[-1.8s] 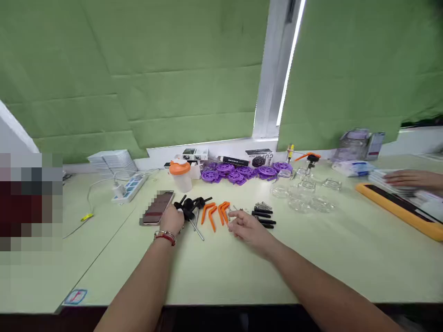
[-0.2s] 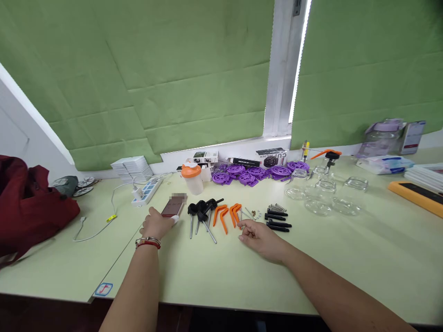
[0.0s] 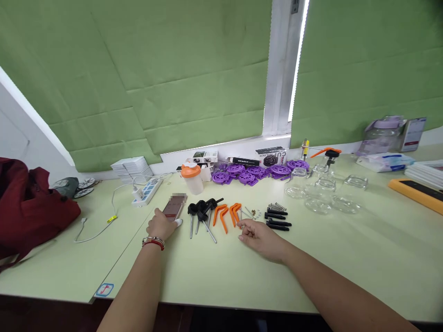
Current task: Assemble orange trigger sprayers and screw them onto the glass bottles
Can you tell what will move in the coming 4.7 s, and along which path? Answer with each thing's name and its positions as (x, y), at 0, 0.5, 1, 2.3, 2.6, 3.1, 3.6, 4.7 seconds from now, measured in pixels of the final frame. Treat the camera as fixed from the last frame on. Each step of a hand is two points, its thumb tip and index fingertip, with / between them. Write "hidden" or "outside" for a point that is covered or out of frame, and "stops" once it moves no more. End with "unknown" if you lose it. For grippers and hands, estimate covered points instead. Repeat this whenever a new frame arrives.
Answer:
smartphone: (174, 207) (174, 207) (173, 207) (190, 198) (190, 198) (191, 197) (196, 198) (174, 196)
left hand: (181, 219)/(163, 214) (177, 216)/(160, 206) (176, 213)/(153, 204) (195, 216)/(172, 197) (194, 214)/(171, 195) (196, 214)/(173, 196) (200, 216)/(177, 198) (182, 209)/(155, 193)
right hand: (240, 236)/(236, 228) (240, 237)/(236, 228) (240, 238)/(236, 228) (241, 236)/(236, 230) (240, 236)/(236, 229) (240, 237)/(237, 230) (240, 229)/(236, 228) (240, 227)/(236, 228)

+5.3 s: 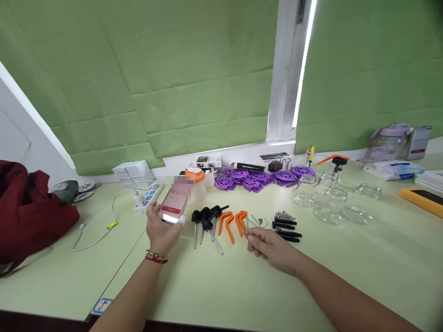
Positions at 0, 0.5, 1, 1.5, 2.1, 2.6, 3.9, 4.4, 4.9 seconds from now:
smartphone: (175, 201) (213, 182) (222, 178) (219, 179) (226, 176) (226, 173) (230, 175) (230, 186) (224, 195)
plastic cup with orange lid: (197, 184) (197, 184) (194, 169) (189, 177) (185, 182) stops
left hand: (182, 215)/(158, 201) (215, 199)/(196, 177) (206, 183)/(198, 167) (191, 181)/(188, 169) (223, 182)/(226, 173) (227, 180)/(226, 171) (231, 187)/(223, 168) (232, 197)/(222, 182) (227, 205)/(221, 185)
right hand: (249, 236)/(243, 238) (230, 173)/(224, 174) (231, 169)/(229, 170) (226, 167)/(225, 171) (228, 173)/(224, 172) unknown

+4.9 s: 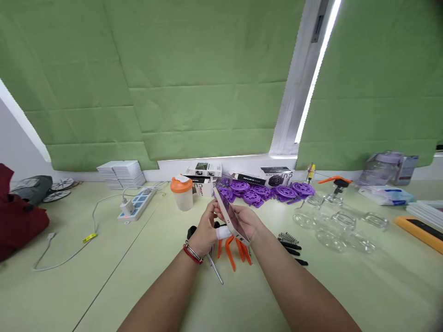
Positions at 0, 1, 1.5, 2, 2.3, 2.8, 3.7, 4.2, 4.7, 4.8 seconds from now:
smartphone: (230, 215) (213, 222) (212, 233) (202, 237) (200, 237) (209, 237) (202, 205) (206, 185) (207, 191) (207, 192)
left hand: (237, 232)/(229, 204) (209, 235)/(209, 218) (222, 240)/(209, 222) (220, 247)/(211, 222) (220, 255)/(210, 225) (226, 269)/(207, 213) (222, 224)/(193, 192) (220, 200)/(196, 179) (218, 204)/(204, 182) (217, 204)/(204, 183)
right hand: (226, 206)/(217, 202) (219, 211)/(214, 209) (223, 210)/(221, 216) (216, 220)/(218, 218) (210, 229)/(212, 237) (214, 238)/(208, 243) (224, 206)/(221, 205) (209, 185)/(210, 188) stops

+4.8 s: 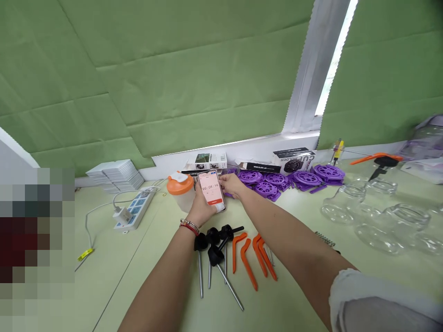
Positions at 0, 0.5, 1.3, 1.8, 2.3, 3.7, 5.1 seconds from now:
left hand: (224, 205)/(205, 179) (218, 207)/(205, 178) (212, 210)/(206, 184) (195, 225)/(194, 221) (228, 239)/(212, 223) (241, 248)/(237, 224) (216, 211)/(211, 195)
right hand: (215, 181)/(215, 182) (215, 180)/(214, 180) (223, 182)/(221, 181) (265, 197)/(261, 195) (337, 224)/(326, 216) (317, 252)/(304, 228) (220, 191)/(216, 194)

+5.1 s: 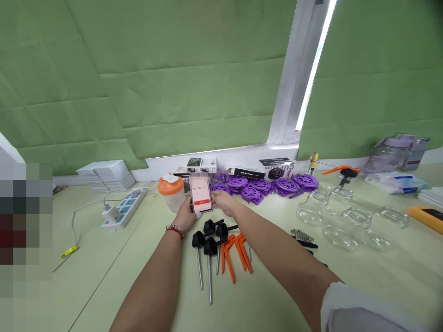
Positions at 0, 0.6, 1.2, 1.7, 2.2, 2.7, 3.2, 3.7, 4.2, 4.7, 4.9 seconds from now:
smartphone: (201, 193) (208, 187) (203, 188) (197, 191) (197, 189) stops
left hand: (204, 212)/(200, 197) (210, 208)/(207, 190) (205, 209)/(199, 189) (192, 208)/(191, 192) (189, 209)/(192, 199) (189, 209)/(191, 199) (190, 211)/(190, 203) (186, 217)/(187, 218) (200, 225)/(200, 219) (204, 225)/(202, 216) (205, 223)/(205, 215)
right hand: (209, 194)/(205, 197) (215, 186)/(211, 188) (209, 188)/(206, 189) (202, 193)/(200, 191) (202, 193)/(199, 191) (201, 193)/(197, 192) (205, 194)/(202, 189) (307, 218)/(293, 208) (302, 258)/(293, 231) (297, 266)/(287, 234) (296, 266)/(287, 233)

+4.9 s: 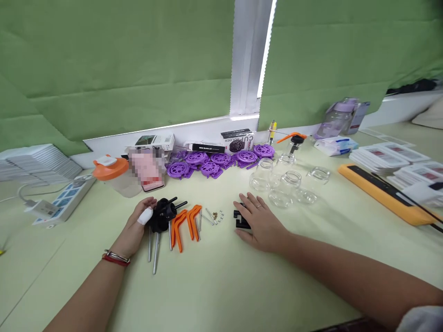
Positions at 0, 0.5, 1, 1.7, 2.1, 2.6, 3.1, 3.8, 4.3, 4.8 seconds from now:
black sprayer head with metal tube: (159, 232) (159, 232) (159, 232) (159, 232) (159, 232) (159, 232) (171, 229) (172, 223) (177, 226) (194, 240)
left hand: (151, 207)/(155, 198) (166, 221)/(156, 200) (180, 220)/(172, 200) (187, 217)/(178, 197) (168, 214)/(164, 197) (174, 226)/(180, 212) (176, 225)/(179, 208) (176, 225)/(177, 211) (187, 225)/(173, 213) (204, 226)/(191, 221)
right hand: (237, 231)/(234, 204) (235, 230)/(233, 204) (237, 228)/(236, 204) (239, 228)/(238, 202) (242, 225)/(241, 198) (218, 216)/(219, 221) (217, 214)/(215, 217) (223, 208)/(219, 212) (235, 228)/(230, 227) (229, 298)/(224, 307)

